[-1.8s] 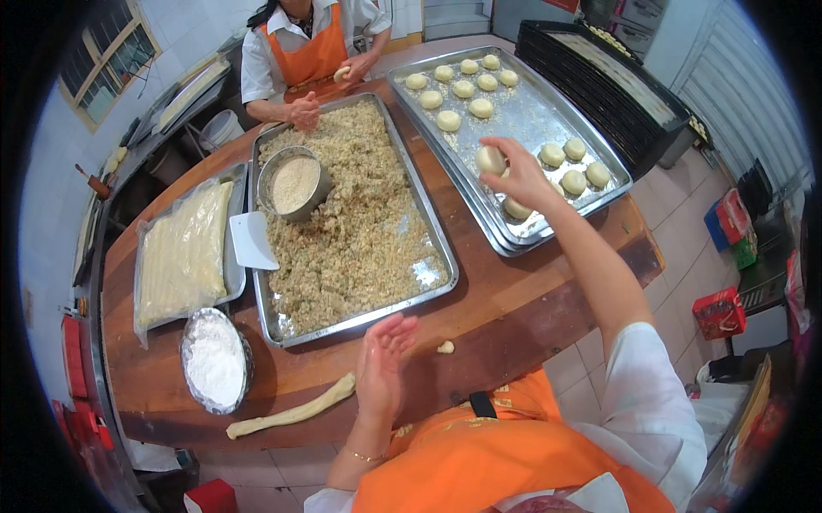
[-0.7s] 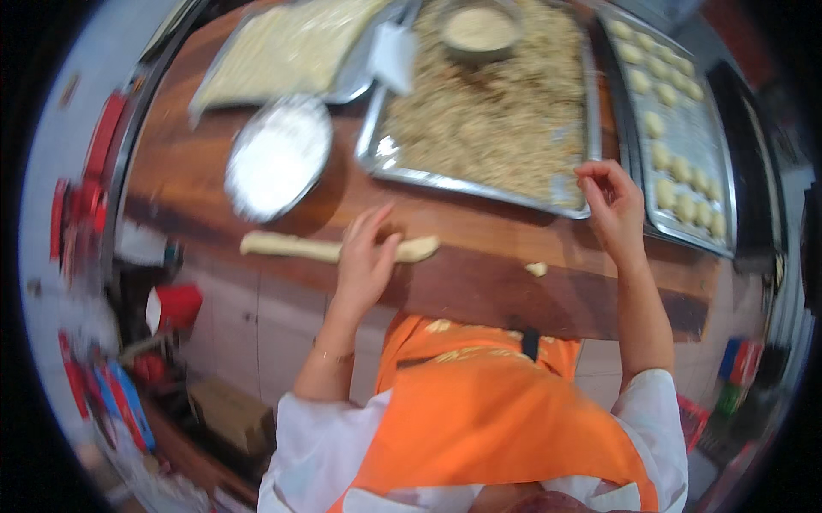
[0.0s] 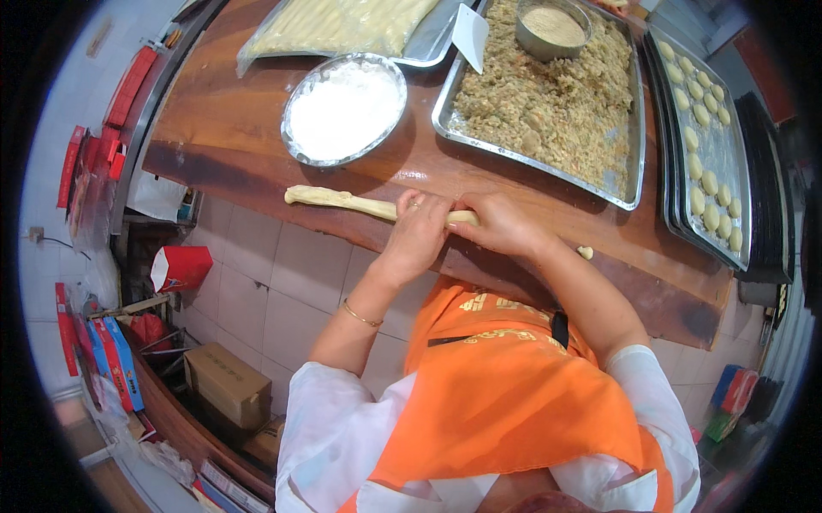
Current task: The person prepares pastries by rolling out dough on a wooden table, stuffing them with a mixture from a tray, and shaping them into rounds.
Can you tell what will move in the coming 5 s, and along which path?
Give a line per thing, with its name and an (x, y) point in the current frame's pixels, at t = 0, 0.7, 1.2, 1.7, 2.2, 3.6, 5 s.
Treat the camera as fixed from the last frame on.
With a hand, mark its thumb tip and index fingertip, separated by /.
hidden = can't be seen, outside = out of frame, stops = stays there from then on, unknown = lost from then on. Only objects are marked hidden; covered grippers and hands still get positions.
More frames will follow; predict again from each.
pastry dough round: hidden (513, 211) (538, 241) (546, 252) (552, 250) (555, 249) (530, 234)
left hand: (443, 223)/(452, 209) (451, 232)/(456, 207) (511, 245)/(514, 214) (521, 246)/(522, 235) (544, 212)/(563, 197) (526, 232)/(544, 214) (519, 225)/(527, 213)
right hand: (455, 222)/(458, 211) (509, 225)/(499, 210) (569, 247)/(560, 227) (580, 258)/(582, 250) (586, 232)/(588, 216) (629, 278)/(627, 270) (521, 138)/(531, 123)

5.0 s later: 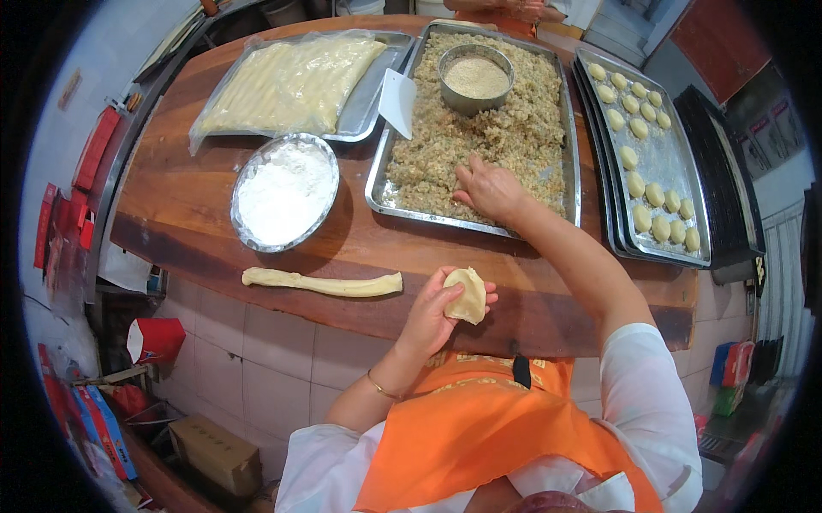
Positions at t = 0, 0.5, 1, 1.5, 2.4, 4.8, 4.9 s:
pastry dough round: (465, 295) (479, 293) (484, 285) (486, 280) (508, 203) (521, 239) (524, 238)
lump of filling: hidden hidden (528, 160) (538, 174) (524, 178) (499, 249) hidden
left hand: (458, 284)/(466, 271) (473, 279)/(483, 266) (479, 272)/(489, 256) (486, 269)/(493, 251) (483, 185)/(499, 179) (493, 202)/(512, 210) (492, 197)/(516, 201)
right hand: (456, 195)/(465, 178) (515, 149)/(512, 155) (521, 150)/(518, 163) (544, 148)/(529, 162) (512, 189)/(513, 158) (505, 237)/(504, 194) (510, 233)/(506, 191)

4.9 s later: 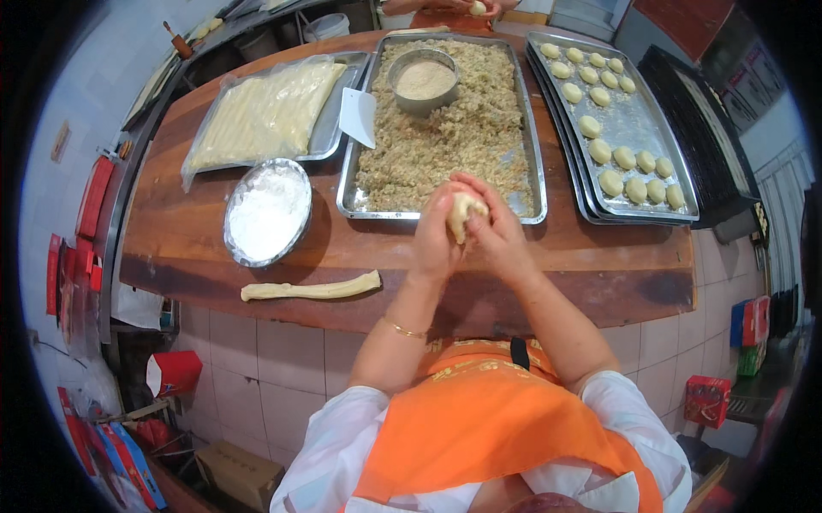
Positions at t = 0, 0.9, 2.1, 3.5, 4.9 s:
pastry dough round: (465, 215) (454, 234) (495, 239) (503, 247) (491, 251)
left hand: (441, 186)/(466, 186) (434, 209)/(453, 205) (471, 224)/(499, 210) (480, 243)/(510, 233) (487, 242)/(497, 229)
right hand: (465, 217)/(457, 179) (456, 237)/(435, 191) (481, 232)/(473, 179) (518, 228)/(466, 229) (494, 231)/(503, 225)

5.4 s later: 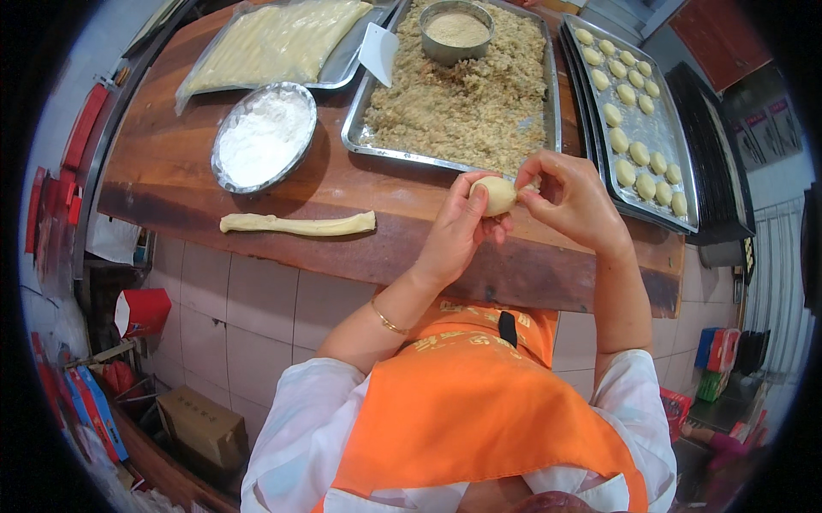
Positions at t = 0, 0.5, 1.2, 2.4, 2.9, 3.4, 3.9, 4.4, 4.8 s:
pastry dough round: (492, 195) (489, 196) (492, 202) (459, 249) (453, 251) (447, 252) (449, 243) (450, 247) (451, 250)
small dough scrap: (530, 187) (546, 197) (536, 211) hidden (501, 230) stops
left hand: (476, 184)/(500, 176) (467, 172)/(501, 174) (463, 168)/(498, 180) (471, 265)/(470, 240) (483, 216)/(484, 187) (468, 219)/(473, 186) (445, 193)/(459, 186) (493, 228)/(499, 193) (480, 231)/(485, 193)
right hand: (527, 193)/(528, 183) (520, 201)/(522, 192) (518, 212)/(522, 203) (503, 246)/(493, 231) (546, 255)/(545, 241) (546, 255)/(543, 245) (547, 263)/(544, 255) (537, 259)/(531, 252) (541, 258)/(536, 251)

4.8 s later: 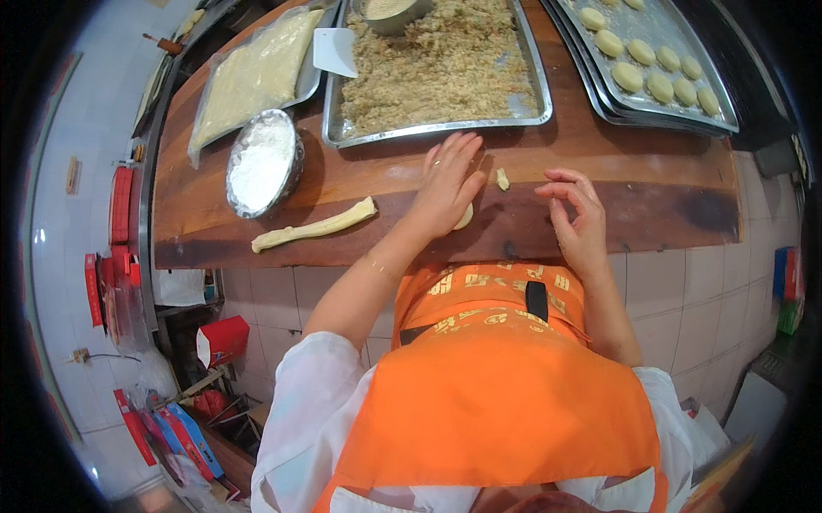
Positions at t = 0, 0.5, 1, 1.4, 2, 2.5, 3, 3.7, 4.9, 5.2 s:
long dough strip: (315, 228) (315, 228) (315, 228) (315, 228) (315, 228) (315, 228) (315, 228) (305, 233) (379, 220) (379, 218)
pastry dough round: (461, 214) (450, 189) (527, 96) (638, 28) (621, 23) stops
left hand: (486, 187)/(480, 147) (411, 176)/(450, 166) (447, 141)/(479, 122) (425, 157)/(450, 153) (435, 150)/(453, 149) (427, 154)/(442, 152) (405, 175)/(420, 171) (272, 249)/(268, 233) (436, 215)/(438, 205) (446, 210)/(443, 198)
right hand: (557, 201)/(547, 194) (480, 215)/(475, 168) (550, 107)/(550, 73) (632, 37)/(636, 19) (608, 37)/(602, 13) (614, 34)/(612, 13) (613, 12)/outside (370, 225)/(360, 210) (448, 218)/(456, 215) (477, 196)/(474, 208)

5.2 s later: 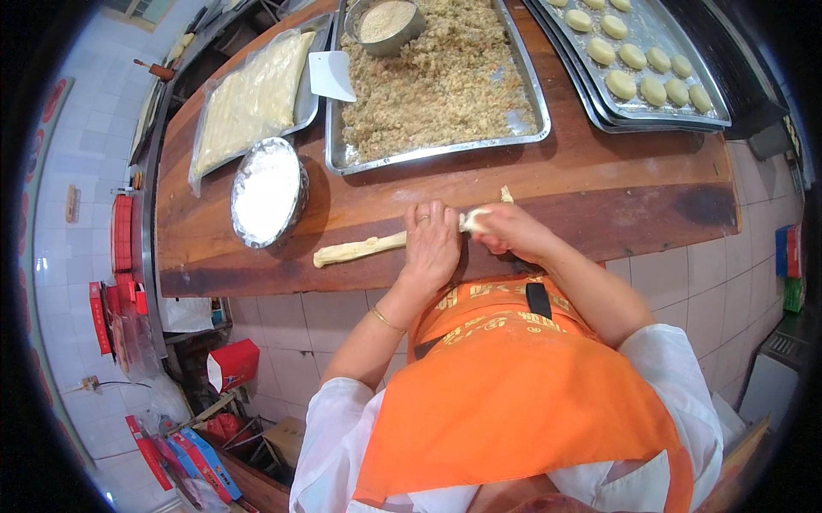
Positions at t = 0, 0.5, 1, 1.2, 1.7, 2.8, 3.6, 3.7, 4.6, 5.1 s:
piece of pastry dough: (477, 221) (531, 207) (511, 225) (505, 226) hidden (501, 226) (512, 247) (508, 240) (514, 235) (490, 206)
left hand: (452, 228)/(448, 216) (500, 206)/(503, 191) (495, 234)/(504, 226) (483, 241)/(499, 231) (431, 239)/(429, 214) (461, 216)/(468, 184) (551, 214)/(555, 162) (547, 201)/(554, 156) (502, 223)/(519, 205) (471, 200)/(491, 181)
right hand: (481, 213)/(479, 225) (537, 214)/(530, 195) (527, 212)/(523, 210) (537, 204)/(530, 201) (444, 229)/(444, 205) (508, 217)/(502, 206) (587, 167)/(582, 155) (589, 172)/(582, 159) (572, 194)/(565, 184) (464, 117)/(455, 74)

